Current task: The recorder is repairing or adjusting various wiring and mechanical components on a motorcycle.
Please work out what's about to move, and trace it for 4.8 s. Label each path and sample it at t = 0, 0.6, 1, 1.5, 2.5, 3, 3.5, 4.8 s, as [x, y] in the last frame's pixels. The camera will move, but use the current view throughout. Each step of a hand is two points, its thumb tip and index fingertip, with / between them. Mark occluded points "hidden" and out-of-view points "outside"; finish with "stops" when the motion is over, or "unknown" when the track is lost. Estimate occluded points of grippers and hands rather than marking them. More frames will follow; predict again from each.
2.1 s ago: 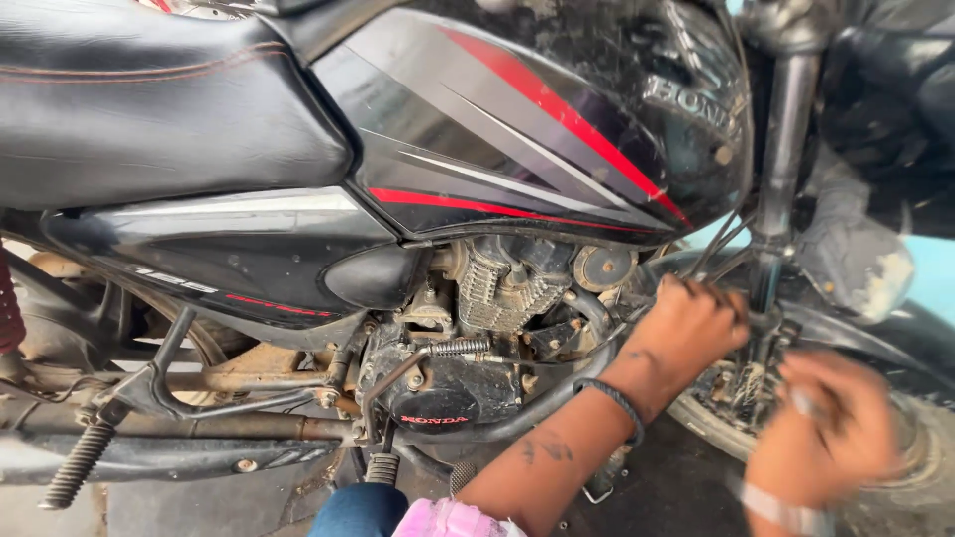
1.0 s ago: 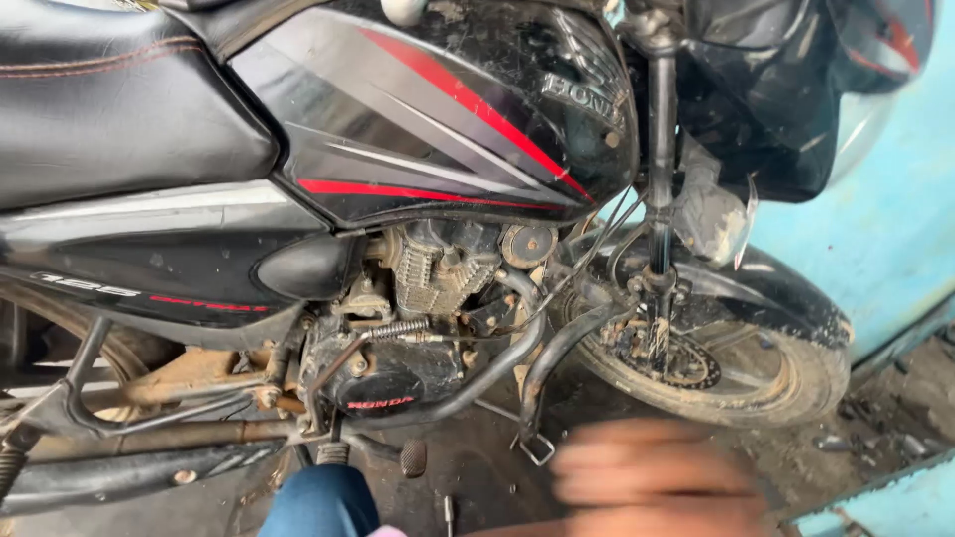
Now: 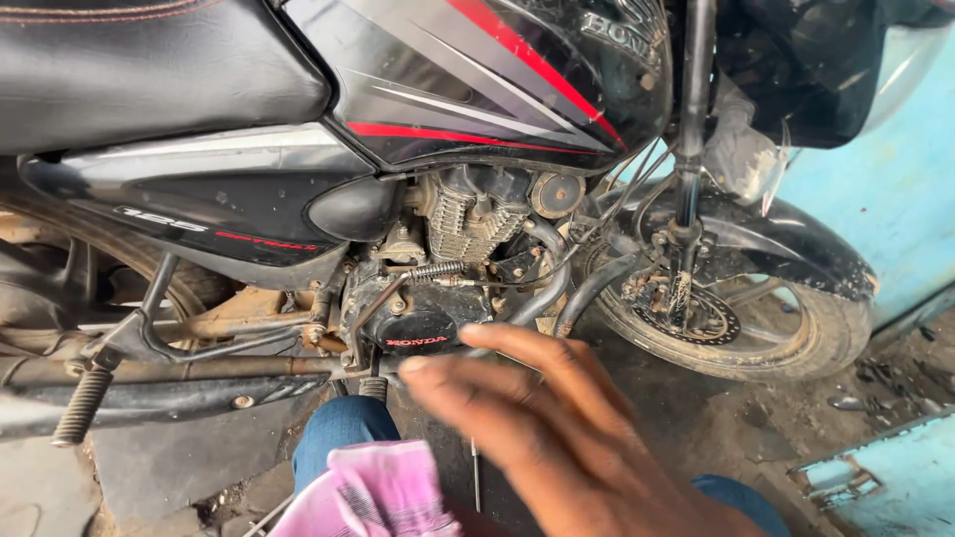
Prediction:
left hand: outside outside/[510, 504] [474, 509]/[487, 457] [494, 365]/[505, 307] [622, 400]/[608, 402] [618, 430]/[640, 420] [581, 329]/[661, 311] [702, 430]/[698, 414]
right hand: outside/[428, 367] [442, 526]/[385, 455] [509, 363]/[528, 277] [490, 348]/[520, 272] [450, 456]/[444, 439] [458, 481]/[464, 460] unknown

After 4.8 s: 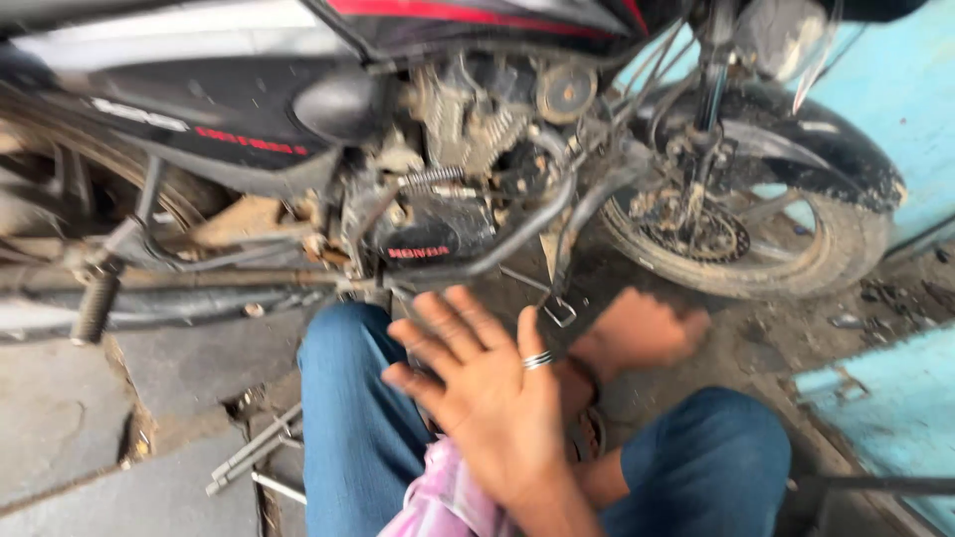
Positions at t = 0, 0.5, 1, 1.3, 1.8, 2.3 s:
bundle of grey-black control cables: [633, 97] [633, 97] [633, 97] [633, 97] [648, 80] [652, 83]
right hand: [550, 314]/[459, 295] [600, 261]/[532, 239] [703, 199]/[692, 195] [649, 142]/[647, 128] [624, 160]/[625, 155] [631, 156]/[636, 148]

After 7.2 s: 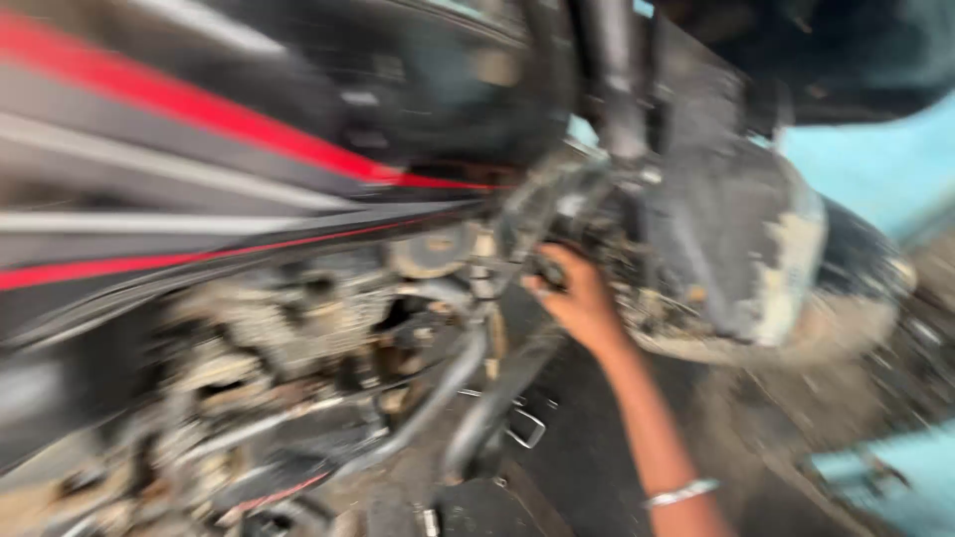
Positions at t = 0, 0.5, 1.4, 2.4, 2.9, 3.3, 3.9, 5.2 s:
bundle of grey-black control cables: [522, 221] [366, 174] [551, 242] [552, 234] stops
right hand: [525, 279]/[536, 249] [390, 240]/[391, 213] [546, 304]/[548, 297] [551, 291]/[553, 270] [538, 299]/[542, 286] [546, 300]/[545, 290] [551, 316]/[540, 291] [540, 315]/[544, 278]

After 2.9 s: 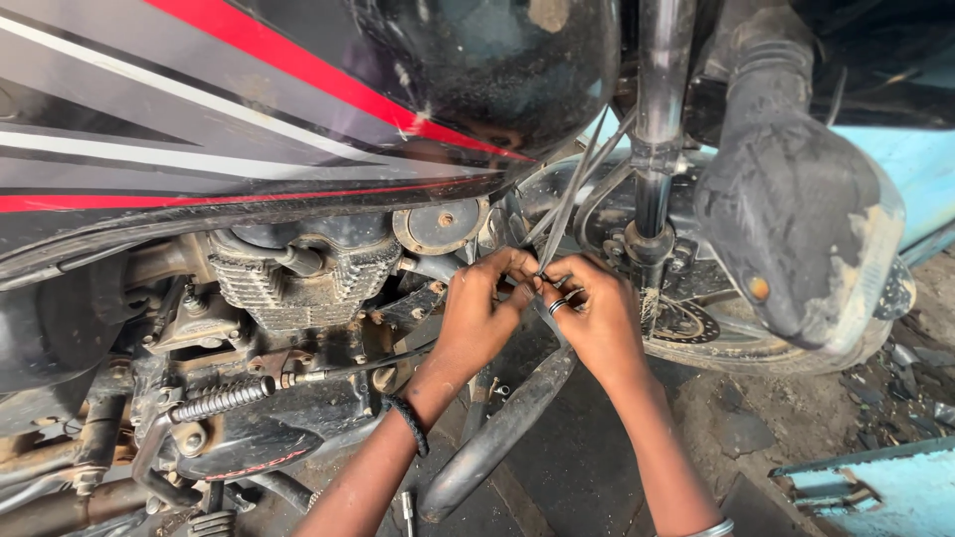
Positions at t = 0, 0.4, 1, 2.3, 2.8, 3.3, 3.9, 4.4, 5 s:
left hand: [526, 289]/[531, 271] [525, 284]/[538, 265] [526, 308]/[540, 287] [535, 276]/[530, 276] [524, 277]/[530, 262] [521, 301]/[540, 270] [517, 289]/[524, 271] [516, 286]/[531, 272] [530, 290]/[514, 258]
right hand: [541, 290]/[546, 277] [548, 293]/[548, 282] [552, 309]/[543, 282] [541, 307]/[549, 268] [544, 303]/[548, 275] [540, 307]/[545, 286] [541, 310]/[542, 283] [541, 306]/[547, 281] [533, 314]/[538, 279]

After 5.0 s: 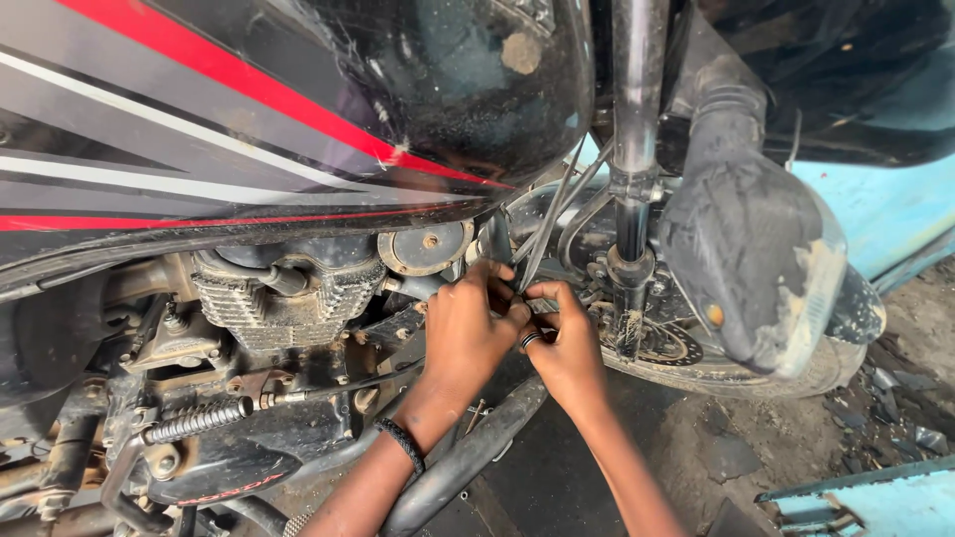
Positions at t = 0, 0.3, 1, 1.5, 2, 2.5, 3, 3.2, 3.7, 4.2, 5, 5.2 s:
left hand: [519, 306]/[504, 275] [522, 306]/[508, 282] [519, 307]/[508, 303] [513, 307]/[508, 309] [508, 311]/[513, 296] [502, 306]/[508, 285] [506, 310]/[522, 297] [506, 313]/[521, 299] [519, 315]/[513, 308] [529, 310]/[504, 307] [522, 310]/[509, 308] [527, 304]/[501, 312]
right hand: [522, 329]/[527, 296] [525, 332]/[530, 299] [525, 328]/[529, 304] [528, 330]/[528, 302] [531, 328]/[532, 297] [519, 316]/[525, 300] [523, 305]/[532, 288] [536, 309]/[529, 301] [532, 322]/[539, 308] [534, 335]/[541, 312] [524, 328]/[535, 305] [531, 330]/[534, 305]

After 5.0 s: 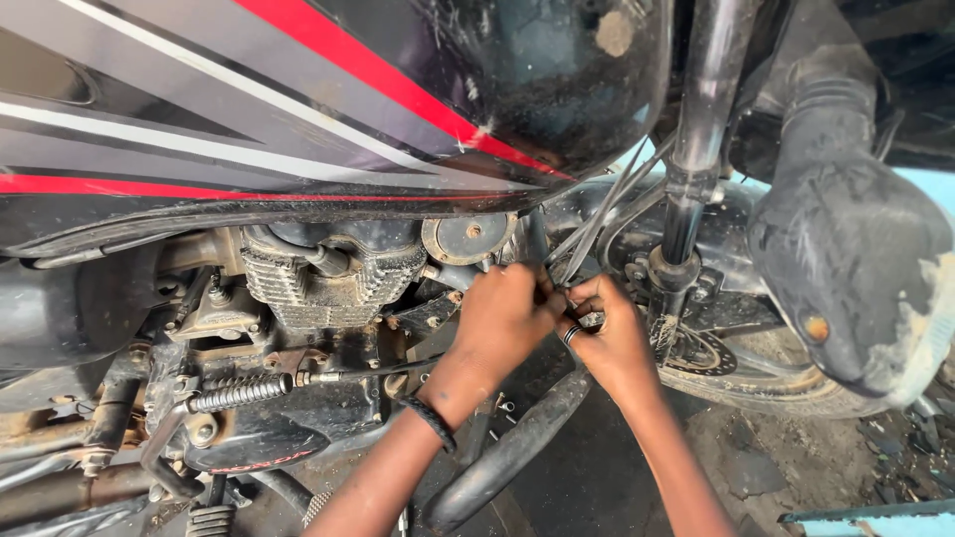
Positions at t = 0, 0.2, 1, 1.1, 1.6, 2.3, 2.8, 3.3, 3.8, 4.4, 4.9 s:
left hand: [561, 304]/[547, 301] [565, 298]/[538, 305] [548, 303]/[549, 285] [544, 299]/[549, 284] [538, 310]/[556, 293] [548, 314]/[557, 302] [565, 313]/[552, 305] [574, 302]/[540, 308] [561, 307]/[547, 302] [555, 268]/[558, 281] [532, 310]/[562, 287]
right hand: [558, 323]/[571, 300] [566, 325]/[570, 300] [553, 319]/[564, 295] [552, 319]/[564, 296] [574, 304]/[577, 282] [573, 312]/[564, 301] [568, 317]/[577, 303] [573, 333]/[575, 313] [558, 318]/[567, 292] [563, 319]/[572, 297] [566, 317]/[572, 288]

